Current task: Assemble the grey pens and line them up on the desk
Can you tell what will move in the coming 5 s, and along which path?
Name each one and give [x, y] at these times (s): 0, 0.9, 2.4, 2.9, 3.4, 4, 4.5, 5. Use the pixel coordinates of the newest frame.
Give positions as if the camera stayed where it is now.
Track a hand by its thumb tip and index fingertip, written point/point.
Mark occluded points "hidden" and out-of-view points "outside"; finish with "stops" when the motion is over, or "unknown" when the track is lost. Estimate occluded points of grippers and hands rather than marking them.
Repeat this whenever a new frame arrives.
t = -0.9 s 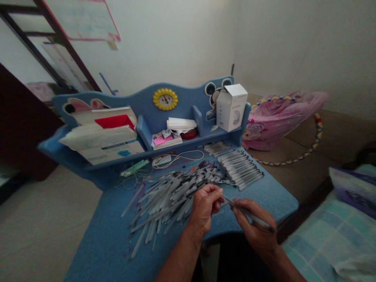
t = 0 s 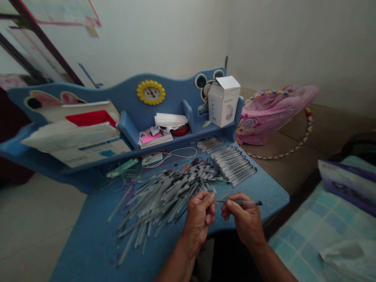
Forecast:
small translucent pen cap: [214, 191] [214, 202] hidden hidden hidden hidden hidden hidden
left hand: [216, 193]/[212, 201] [208, 189]/[214, 211] unknown
right hand: [228, 202]/[228, 204] [226, 203]/[227, 205] [221, 147]/[221, 147] [217, 150]/[217, 147] [219, 151]/[218, 149] [214, 182]/[212, 183] [217, 218]/[212, 217] [212, 220]/[208, 219]

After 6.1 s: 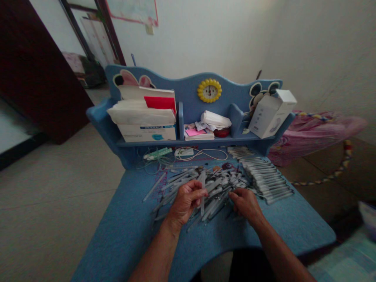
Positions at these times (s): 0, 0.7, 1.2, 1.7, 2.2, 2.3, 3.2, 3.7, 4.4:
grey pen barrel: [203, 193] [203, 195] [204, 197] [210, 204] [212, 205] [213, 206] [215, 207] [214, 202] [216, 196]
thin pen refill: hidden hidden [232, 199] [238, 186] [237, 182] [237, 180] [235, 181] hidden hidden
left hand: [206, 191]/[203, 189] [206, 191]/[205, 188] [207, 192]/[206, 190] [216, 201]/[214, 197] [217, 207]/[217, 202] [218, 208]/[217, 203] [219, 209]/[220, 205] [219, 208]/[218, 201] [220, 203]/[218, 197]
right hand: [230, 193]/[230, 198] [230, 194]/[232, 191] [232, 195]/[237, 186] [235, 191]/[240, 182] [237, 182]/[240, 179] [238, 179]/[241, 177] [231, 184]/[232, 185] [246, 188]/[243, 185] [255, 206]/[253, 208]

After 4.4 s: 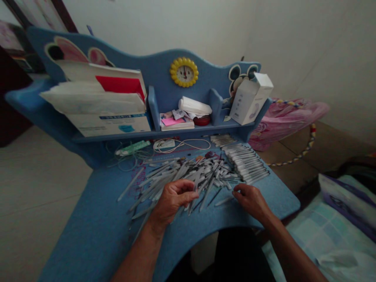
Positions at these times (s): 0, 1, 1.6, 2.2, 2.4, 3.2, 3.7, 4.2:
grey pen barrel: [194, 189] [190, 187] [190, 187] [191, 188] [192, 191] [196, 200] [198, 200] [200, 206]
thin pen refill: hidden hidden hidden [235, 177] [225, 181] [211, 174] [208, 185] hidden
left hand: [198, 195]/[197, 189] [193, 186]/[191, 183] [193, 186]/[192, 184] [194, 187]/[193, 185] [197, 191]/[196, 190] [201, 205]/[201, 202] [200, 206]/[203, 205] [203, 211]/[203, 207]
right hand: [234, 192]/[233, 194] [234, 198]/[231, 195] [244, 177]/[242, 180] [240, 179]/[238, 179] [229, 181]/[229, 182] [213, 177]/[212, 176] [209, 183]/[210, 183] [213, 194]/[215, 195]

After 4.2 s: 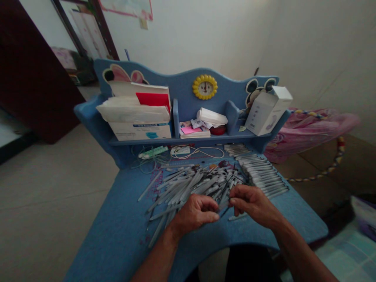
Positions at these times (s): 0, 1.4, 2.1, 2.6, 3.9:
grey pen barrel: [216, 213] [223, 215] [225, 210] [227, 208] [213, 186]
left hand: [219, 219]/[218, 215] [221, 226]/[221, 223] [220, 216]/[224, 219] [220, 211]/[223, 216] [205, 191]/[207, 190]
right hand: [230, 202]/[231, 204] [235, 207]/[234, 210] [233, 197]/[239, 213] [233, 195]/[241, 211] [222, 173]/[220, 188]

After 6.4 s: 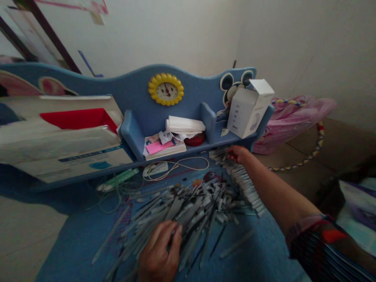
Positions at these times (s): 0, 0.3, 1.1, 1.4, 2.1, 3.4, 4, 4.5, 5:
grey pen barrel: hidden [245, 177] [284, 225] [294, 222] [297, 280] [285, 263] [221, 218] hidden hidden
small translucent pen cap: hidden hidden hidden [229, 187] [240, 222] [240, 246] hidden hidden hidden
left hand: [180, 231]/[180, 226] [195, 238]/[197, 235] [227, 181]/[228, 182] [232, 184]/[230, 186] [240, 216]/[233, 213] [239, 237]/[232, 240] [214, 220]/[212, 212] [167, 215]/[167, 211] [172, 224]/[174, 217]
right hand: [226, 146]/[226, 147] [243, 171]/[246, 174] [285, 224]/[278, 221] [286, 223]/[283, 219] [278, 270]/[284, 271] [265, 260]/[261, 254] [229, 214]/[228, 221] [225, 156]/[223, 156] [223, 172]/[221, 172]

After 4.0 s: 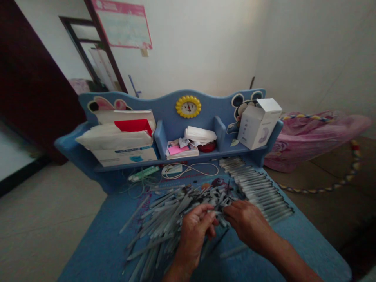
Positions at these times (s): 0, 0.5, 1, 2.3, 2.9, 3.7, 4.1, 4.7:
grey pen barrel: hidden hidden hidden hidden [192, 220] [201, 221] [203, 223] [207, 223]
left hand: [215, 211]/[214, 207] [178, 202]/[179, 200] [182, 210]/[184, 206] [199, 217]/[198, 217] [195, 217]/[194, 214] [201, 224]/[201, 220] [201, 225]/[206, 224] [203, 228]/[208, 229]
right hand: [230, 212]/[229, 218] [234, 163]/[233, 164] [230, 178]/[228, 178] [228, 249]/[223, 250] [245, 228]/[243, 224] [251, 212]/[249, 214] [250, 215]/[244, 215] [251, 217]/[246, 218]

